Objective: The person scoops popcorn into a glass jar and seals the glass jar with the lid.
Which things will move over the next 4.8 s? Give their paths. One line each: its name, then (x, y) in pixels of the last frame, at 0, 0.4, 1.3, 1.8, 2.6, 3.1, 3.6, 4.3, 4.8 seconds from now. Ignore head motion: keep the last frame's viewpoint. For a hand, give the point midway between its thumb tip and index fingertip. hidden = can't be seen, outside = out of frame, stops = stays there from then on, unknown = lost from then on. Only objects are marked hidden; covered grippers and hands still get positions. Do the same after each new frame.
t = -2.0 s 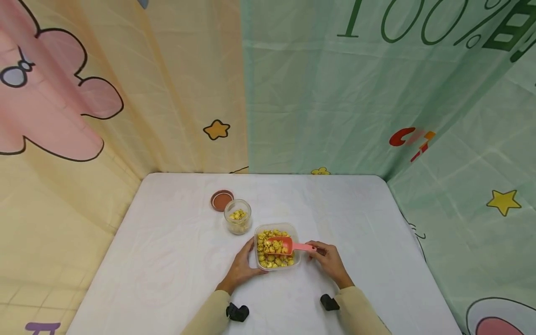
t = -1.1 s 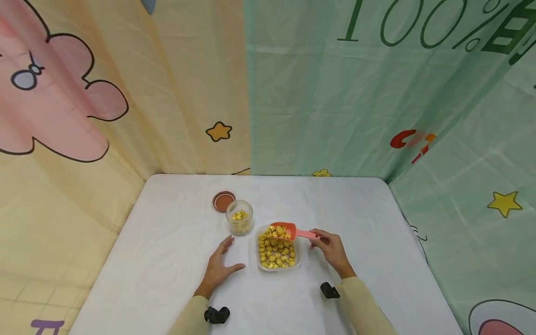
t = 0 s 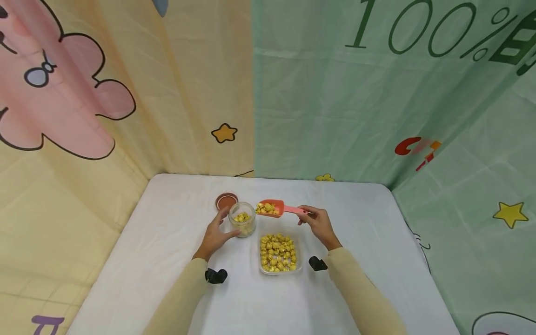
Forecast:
pink plastic scoop: (281, 208) (273, 207) (265, 206) (264, 204) (271, 207) (280, 213) (293, 224) (303, 235) (301, 238)
left hand: (232, 220) (236, 218) (237, 217) (236, 217) (234, 218) (229, 229) (232, 241) (248, 255) (258, 258)
right hand: (295, 213) (287, 210) (276, 206) (273, 205) (283, 208) (294, 215) (308, 226) (318, 237) (312, 242)

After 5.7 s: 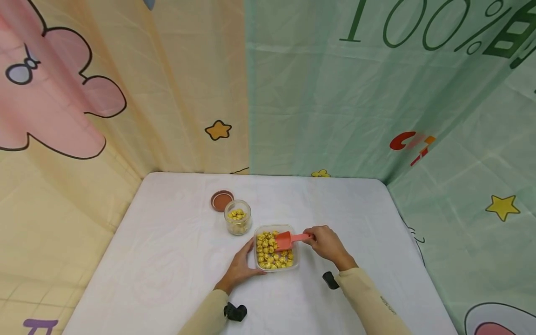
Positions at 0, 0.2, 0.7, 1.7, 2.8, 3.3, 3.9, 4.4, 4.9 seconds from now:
pink plastic scoop: (291, 239) (291, 240) (287, 241) (282, 243) (286, 244) (288, 243) (289, 240) (289, 234) (286, 220)
left hand: (259, 255) (259, 255) (259, 255) (259, 256) (259, 255) (258, 255) (259, 256) (244, 255) (229, 242)
right hand: (301, 243) (301, 243) (297, 244) (291, 245) (300, 247) (301, 248) (302, 245) (302, 238) (300, 225)

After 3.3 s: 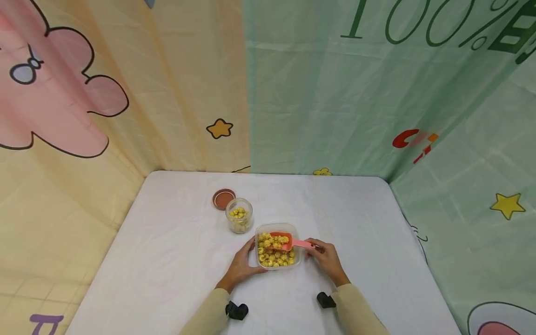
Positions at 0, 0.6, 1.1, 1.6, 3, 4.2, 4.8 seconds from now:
pink plastic scoop: (290, 242) (290, 239) (290, 233) (288, 219) (269, 202) (262, 201) (264, 204)
left hand: (260, 254) (261, 254) (245, 253) (231, 240) (235, 212) stops
right hand: (303, 247) (303, 244) (303, 237) (301, 224) (282, 203) (270, 201) (276, 205)

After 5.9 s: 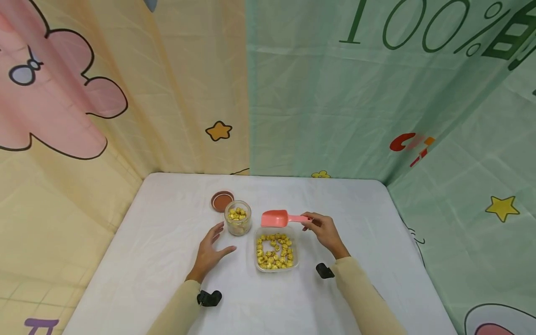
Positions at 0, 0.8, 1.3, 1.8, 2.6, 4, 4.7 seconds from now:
pink plastic scoop: (286, 219) (297, 238) (298, 242) (297, 242) (291, 247) (281, 251) (284, 249)
left hand: (227, 237) (242, 254) (253, 257) (259, 257) stops
right hand: (300, 221) (311, 237) (309, 241) (305, 241) (299, 248) (292, 252) (298, 250)

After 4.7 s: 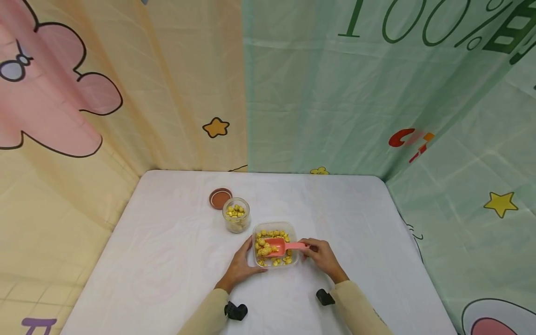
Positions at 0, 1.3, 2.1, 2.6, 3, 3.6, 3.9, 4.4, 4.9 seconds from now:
pink plastic scoop: (283, 247) (289, 234) (281, 212) (270, 204) (264, 202) stops
right hand: (297, 248) (302, 238) (294, 215) (284, 206) (276, 203) (271, 201) (270, 201) (271, 201) (275, 202)

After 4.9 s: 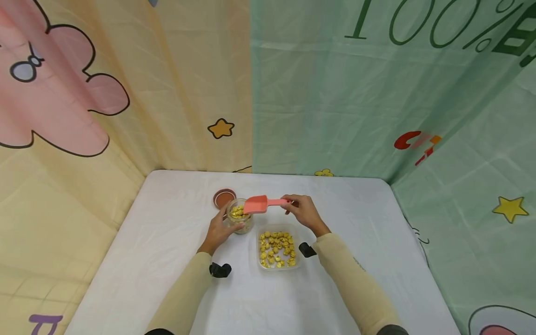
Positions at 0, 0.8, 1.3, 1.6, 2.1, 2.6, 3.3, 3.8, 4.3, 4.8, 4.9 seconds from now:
pink plastic scoop: (265, 204) (290, 214) (298, 225) (300, 230) (298, 233) (296, 233) (293, 234) (288, 237) stops
left hand: (235, 213) (226, 223) (229, 240) (240, 254) (255, 257) (260, 254) stops
right hand: (278, 203) (303, 215) (313, 227) (313, 231) (309, 235) (304, 237) (303, 238) (298, 239) (292, 241) (296, 240) (298, 240)

